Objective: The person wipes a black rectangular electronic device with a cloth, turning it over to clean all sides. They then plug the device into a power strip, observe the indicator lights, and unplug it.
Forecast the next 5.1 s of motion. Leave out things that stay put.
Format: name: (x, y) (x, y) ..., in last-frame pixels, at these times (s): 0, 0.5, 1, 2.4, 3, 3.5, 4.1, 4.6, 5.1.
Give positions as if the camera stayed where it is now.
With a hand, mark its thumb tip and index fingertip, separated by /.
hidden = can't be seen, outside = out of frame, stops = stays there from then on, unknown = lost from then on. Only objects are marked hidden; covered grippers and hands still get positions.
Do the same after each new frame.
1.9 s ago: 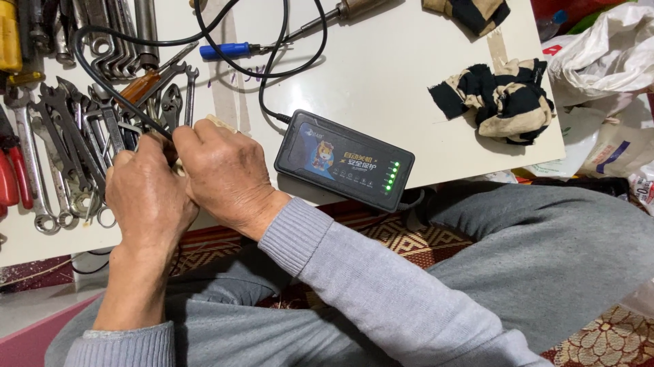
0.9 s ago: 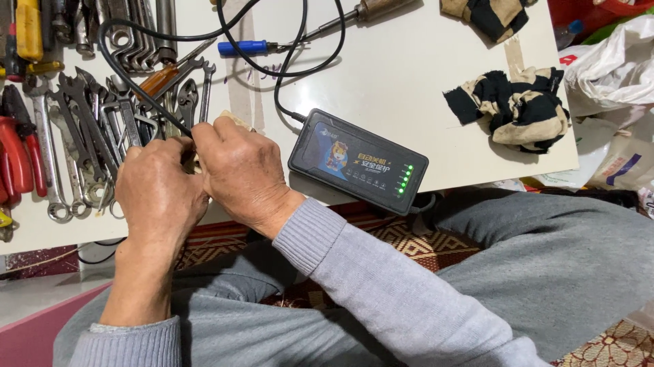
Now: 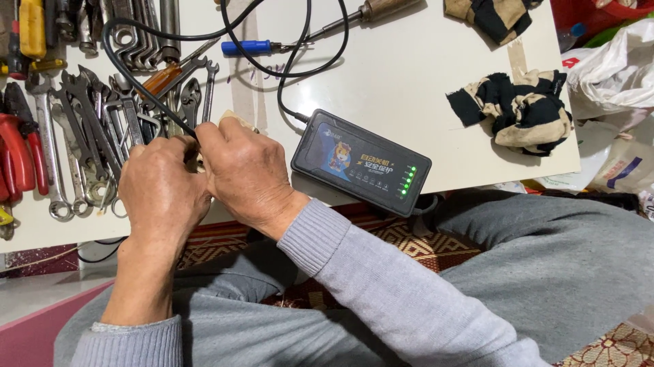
black power cord with plug: (223, 33) (221, 30) (211, 31) (196, 41) (216, 31) (223, 29) (223, 25) (263, 1) (301, 9)
beige power strip: (200, 158) (204, 156) (201, 157) (215, 152) (205, 156) (202, 159) (216, 155) (227, 152) (232, 138)
left hand: (206, 155)/(195, 145) (207, 159)/(194, 149) (203, 155)/(193, 155) (229, 169)/(195, 145) (213, 152)/(196, 153) (208, 148)/(195, 138) (208, 148)/(198, 145) (244, 167)/(206, 145) (275, 147)/(231, 109)
right hand: (213, 145)/(215, 149) (207, 145)/(210, 147) (204, 140)/(206, 142) (203, 124)/(206, 113) (206, 141)/(209, 137) (203, 145)/(207, 139) (209, 142)/(205, 138) (153, 48)/(179, 55) (401, 14)/(409, 17)

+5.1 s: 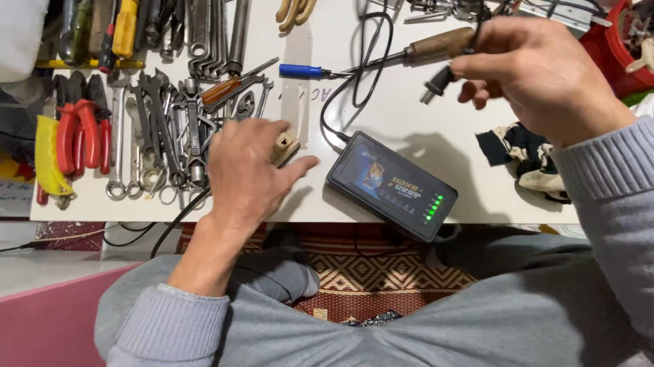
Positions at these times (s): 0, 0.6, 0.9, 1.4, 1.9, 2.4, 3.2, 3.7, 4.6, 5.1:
black rectangular battery charger: (391, 186) (409, 191) (412, 193) (415, 179) (423, 167) (427, 156) (430, 142) (437, 138) (437, 142) (460, 163)
black power cord with plug: (373, 56) (458, 62) (495, 52) stops
left hand: (319, 163)/(287, 126) (382, 235)/(419, 156) (385, 221)/(423, 156) (387, 213)/(425, 143) (393, 203)/(426, 132) (422, 163)/(389, 96) (427, 127)/(398, 132) (432, 124)/(408, 129) (422, 135)/(415, 118) (448, 161)/(441, 127)
right hand: (450, 67)/(457, 70) (497, 106)/(502, 102) (479, 159)/(474, 136) (459, 234)/(443, 148) (441, 229)/(448, 144) (456, 204)/(453, 143) (478, 178)/(447, 152) (483, 176)/(449, 154) (484, 192)/(459, 145) (472, 188)/(460, 125)

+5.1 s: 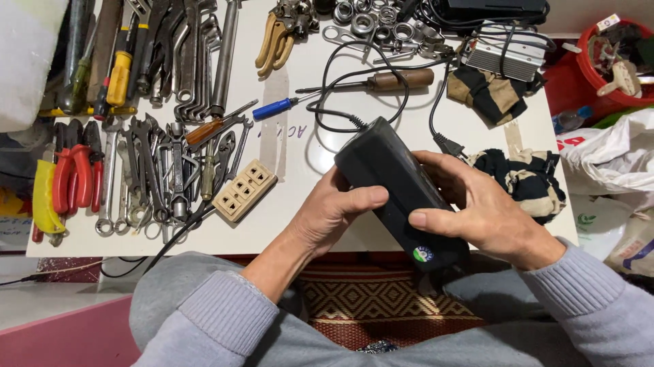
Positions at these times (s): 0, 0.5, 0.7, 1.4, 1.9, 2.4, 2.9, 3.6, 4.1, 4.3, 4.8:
black rectangular battery charger: (401, 194) (405, 195) (401, 188) (402, 190) (404, 172) (383, 177) (366, 185) (350, 195) (349, 195) (349, 194) (356, 202)
black power cord with plug: (404, 82) (404, 82) (404, 82) (404, 82) (404, 82) (404, 82) (404, 82) (404, 82) (432, 78) (467, 80) (466, 186)
left hand: (384, 193)/(387, 160) (393, 206)/(400, 161) (399, 213)/(407, 179) (388, 200)/(403, 164) (392, 161)/(390, 147) (368, 154)/(374, 157) (368, 169)/(361, 167) (347, 182)/(339, 164) (345, 181)/(336, 161) (346, 180)/(338, 162) (363, 178)/(351, 166)
right hand: (414, 217)/(409, 156) (422, 229)/(418, 152) (418, 230)/(425, 145) (449, 205)/(414, 150) (407, 190)/(410, 160) (395, 218)/(415, 149) (375, 226)/(393, 164) (465, 98)/(480, 57) (447, 85)/(449, 76) (472, 89)/(472, 87) (455, 258)/(446, 257)

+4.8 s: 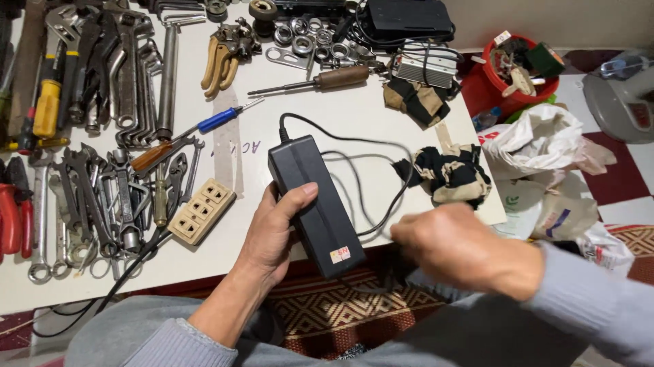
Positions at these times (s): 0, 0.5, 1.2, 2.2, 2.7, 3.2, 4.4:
black rectangular battery charger: (316, 207) (303, 204) (309, 217) (314, 216) (317, 219) (317, 210) (335, 205)
black power cord with plug: (407, 178) (446, 95) (554, 77) (563, 166) (569, 216) (591, 307) (258, 194)
left hand: (319, 182)/(306, 175) (299, 185)/(293, 172) (309, 194)/(304, 189) (331, 189)/(303, 187) (319, 189)/(327, 200) (327, 184)/(315, 186) (360, 197)/(313, 188)
right hand: (409, 247)/(402, 247) (511, 184)/(507, 172) outside unknown

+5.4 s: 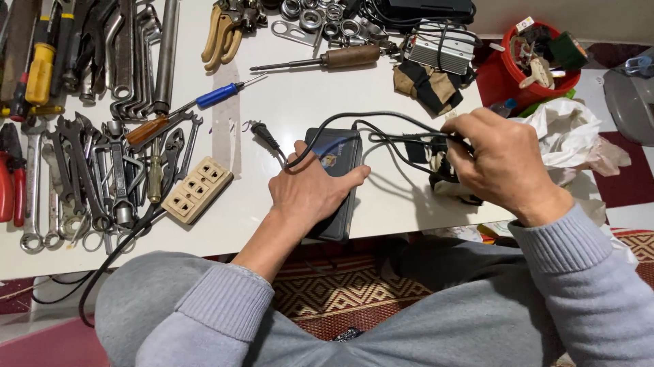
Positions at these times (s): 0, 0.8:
black rectangular battery charger: (332, 181) (346, 164)
black power cord with plug: (404, 133) (357, 108)
left hand: (370, 167)/(311, 157) (350, 179)/(327, 146)
right hand: (451, 139)/(445, 129) (386, 145)/(387, 134)

